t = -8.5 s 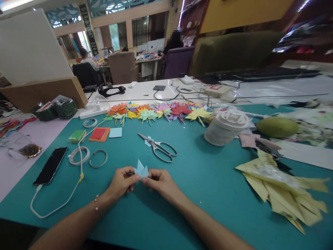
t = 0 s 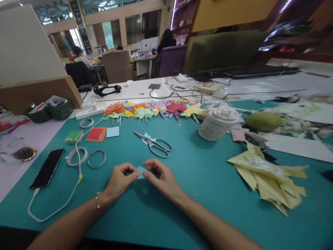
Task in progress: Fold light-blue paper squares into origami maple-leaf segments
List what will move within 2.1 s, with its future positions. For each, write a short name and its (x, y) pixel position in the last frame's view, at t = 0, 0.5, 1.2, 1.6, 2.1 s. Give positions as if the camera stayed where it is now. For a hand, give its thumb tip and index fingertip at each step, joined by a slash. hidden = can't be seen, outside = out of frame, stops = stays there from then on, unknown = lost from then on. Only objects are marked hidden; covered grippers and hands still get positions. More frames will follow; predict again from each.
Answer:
light-blue paper square: (140, 172) (140, 178) (140, 180) stops
right hand: (143, 171)/(143, 168) (141, 175)/(144, 181) (139, 174)/(144, 183) stops

